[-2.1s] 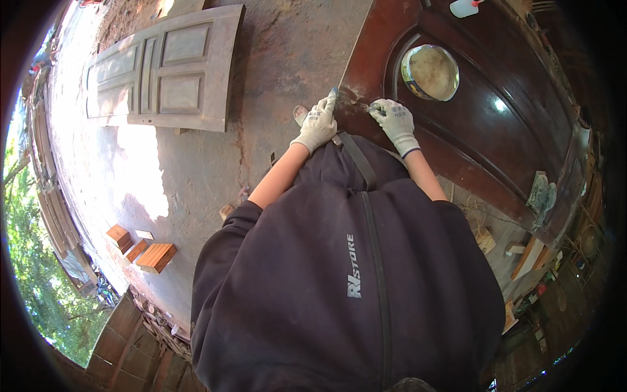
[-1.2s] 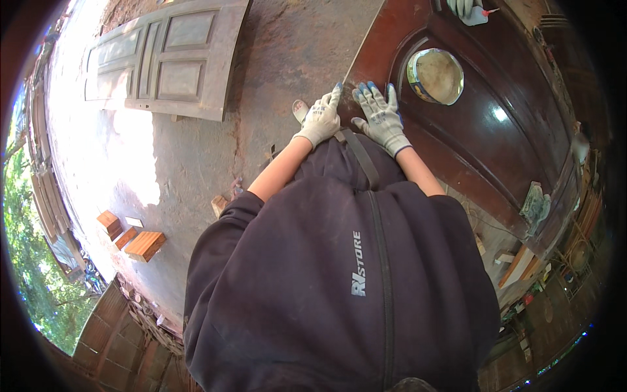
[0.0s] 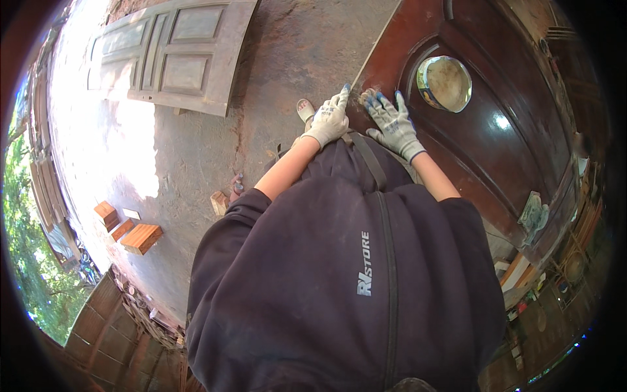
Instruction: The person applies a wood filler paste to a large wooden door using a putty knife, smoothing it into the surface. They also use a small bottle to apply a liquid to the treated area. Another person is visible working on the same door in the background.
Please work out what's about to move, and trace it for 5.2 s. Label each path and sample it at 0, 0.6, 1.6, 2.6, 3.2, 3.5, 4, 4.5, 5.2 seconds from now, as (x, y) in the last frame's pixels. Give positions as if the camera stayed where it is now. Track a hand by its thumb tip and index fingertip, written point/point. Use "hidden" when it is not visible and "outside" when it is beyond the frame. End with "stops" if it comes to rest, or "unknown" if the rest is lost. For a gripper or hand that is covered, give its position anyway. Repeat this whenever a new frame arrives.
left hand: (342, 115)/(344, 86) (342, 114)/(344, 86) (341, 114)/(342, 88) (366, 122)/(369, 95) (357, 111)/(358, 87) (349, 114)/(348, 88) (340, 112)/(336, 98) (343, 107)/(341, 93) (331, 102)/(322, 86)
right hand: (369, 130)/(367, 103) (364, 107)/(371, 81) (352, 127)/(347, 101) (385, 137)/(398, 114) (375, 142)/(380, 117) (365, 134)/(366, 109) (356, 124)/(363, 95) (373, 136)/(365, 111) (358, 113)/(370, 85)

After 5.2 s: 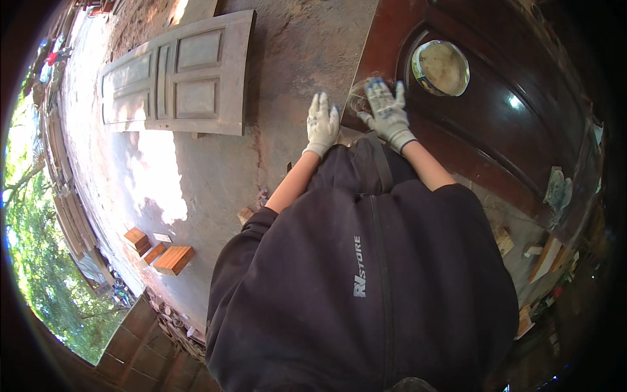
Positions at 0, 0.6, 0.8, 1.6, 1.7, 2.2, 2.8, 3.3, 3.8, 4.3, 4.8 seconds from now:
white squeeze bottle with red nozzle: hidden hidden hidden hidden hidden (409, 10) (409, 10) (409, 10) (406, 10) (427, 26) (369, 144)
left hand: (334, 107)/(323, 93) (364, 118)/(372, 97) (376, 128)/(389, 109) (348, 103)/(347, 92) (346, 101)/(346, 92) (348, 102)/(344, 91) (373, 129)/(379, 105) (368, 132)/(374, 110) (335, 99)/(323, 76) (322, 116)/(313, 97) (336, 103)/(345, 99)
right hand: (362, 113)/(368, 84) (399, 106)/(411, 85) (418, 133)/(427, 112) (382, 135)/(376, 109) (379, 133)/(371, 112) (371, 120)/(364, 100) (408, 87)/(422, 70) (411, 34)/(441, 15) (391, 22)/(414, 7) (406, 29)/(424, 21) (360, 151)/(383, 137)

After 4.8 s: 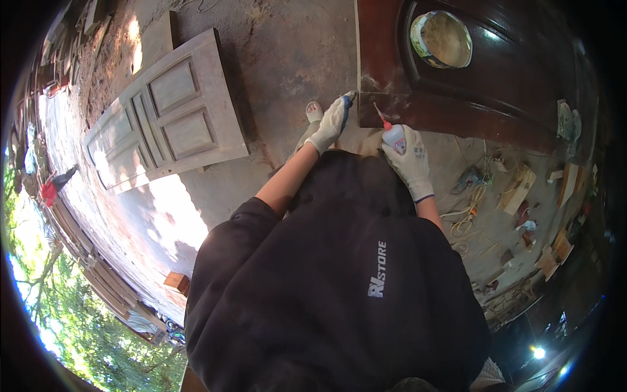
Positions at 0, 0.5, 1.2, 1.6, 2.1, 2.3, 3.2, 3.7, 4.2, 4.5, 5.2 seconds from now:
white squeeze bottle with red nozzle: (394, 138) (390, 124) (389, 123) (389, 120) (389, 119) (389, 120) (393, 120) (397, 120) (401, 120) (404, 121) (413, 124)
right hand: (386, 147)/(403, 125) (383, 135)/(399, 113) (383, 135)/(397, 110) (383, 132)/(397, 106) (383, 131)/(397, 106) (384, 131)/(397, 106) (388, 131)/(401, 107) (392, 130)/(404, 106) (396, 131)/(409, 108) (398, 132)/(413, 108) (407, 132)/(424, 111)

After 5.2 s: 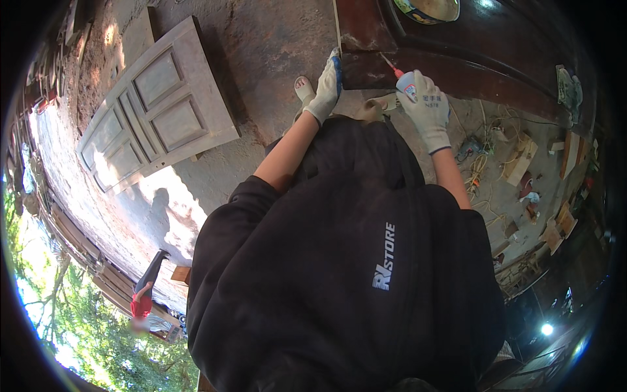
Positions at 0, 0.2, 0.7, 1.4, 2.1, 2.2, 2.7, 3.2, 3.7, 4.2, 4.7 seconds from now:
white squeeze bottle with red nozzle: (407, 84) (409, 85) (415, 87) (415, 92) (398, 1) outside outside (445, 4) outside outside outside
round tub of sawdust: (427, 6) (427, 6) (427, 6) (427, 6) (427, 6) (427, 6) (427, 6) (427, 6) outside outside outside
left hand: (336, 67)/(336, 52) (335, 67)/(336, 53) (333, 61)/(334, 50) (353, 78)/(351, 55) (373, 7)/outside outside outside (411, 7)/outside (410, 22)/(395, 17) (418, 8)/(401, 1) (460, 27)/(438, 21)
right hand: (400, 95)/(417, 71) (403, 95)/(418, 72) (407, 95)/(424, 74) (393, 97)/(423, 83) (393, 105)/(411, 87) (395, 113)/(412, 101) (434, 140)/(439, 138) (458, 148)/(463, 141) (485, 98)/(486, 107) (499, 88)/(497, 92) (545, 66)/(543, 64)

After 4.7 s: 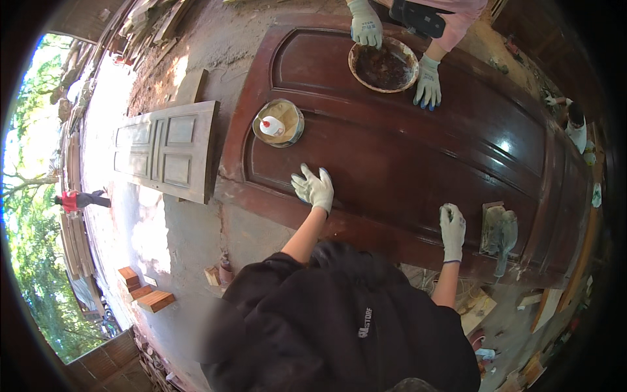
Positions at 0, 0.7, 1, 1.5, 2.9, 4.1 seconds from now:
small putty knife: (448, 209) (403, 71) (408, 72) (412, 73) (396, 77) (389, 64)
right hand: (441, 207)/(443, 205) (402, 90)/(400, 86) (407, 79)/(405, 78) (414, 64)/(417, 62) (398, 77)/(395, 73) (393, 61)/(395, 59)

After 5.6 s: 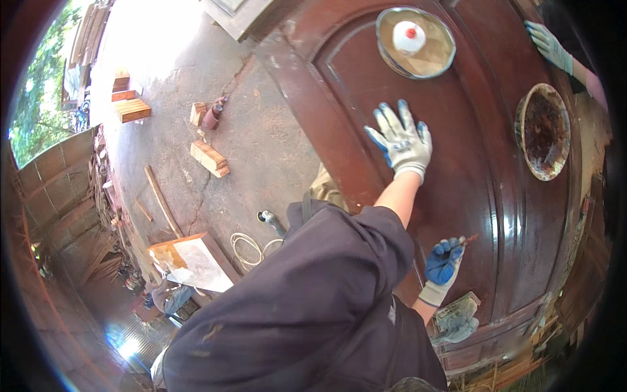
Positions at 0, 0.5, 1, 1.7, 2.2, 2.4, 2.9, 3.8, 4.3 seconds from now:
round tub of sawdust: (415, 43) (415, 43) (415, 43) (415, 43) (415, 43) (415, 43) (415, 43) (438, 128) (441, 140)
small putty knife: (465, 242) (446, 226) (391, 189) (378, 209) (410, 197) (408, 195) (424, 198) (479, 176) (452, 109)
left hand: (421, 126)/(397, 103) (357, 181)/(376, 157) (252, 74)/(242, 55) (329, 158)/(358, 151) (352, 81)/(363, 56) (373, 22)/(380, 0) outside (458, 115)/(466, 105) (432, 33)/(447, 27)
right hand: (464, 250)/(464, 236) (444, 240)/(448, 227) (387, 205)/(388, 197) (370, 221)/(372, 216) (397, 208)/(400, 201) (404, 200)/(414, 189) (418, 208)/(419, 202) (474, 185)/(476, 180) (451, 127)/(455, 121)

